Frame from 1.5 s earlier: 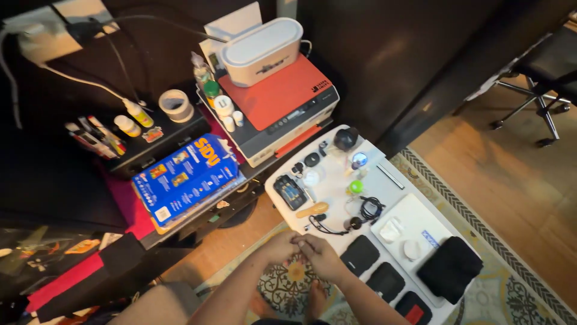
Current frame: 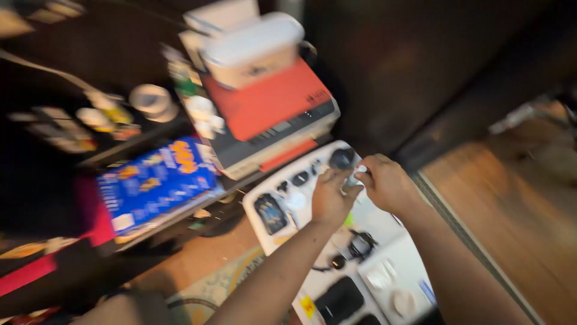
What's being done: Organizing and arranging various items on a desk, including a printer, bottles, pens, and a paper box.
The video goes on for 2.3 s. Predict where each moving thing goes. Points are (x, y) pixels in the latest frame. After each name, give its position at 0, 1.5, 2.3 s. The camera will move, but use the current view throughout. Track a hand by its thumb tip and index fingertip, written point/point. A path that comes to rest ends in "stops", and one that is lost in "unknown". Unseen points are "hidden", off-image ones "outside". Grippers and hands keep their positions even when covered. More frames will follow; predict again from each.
small clear bottle with white cap: (353, 179) (91, 108) (114, 101)
left hand: (360, 189)/(352, 171) (130, 140)/(120, 126) (138, 129)/(123, 113)
right hand: (357, 174)/(362, 170) (91, 101)/(86, 96) (113, 98)/(106, 87)

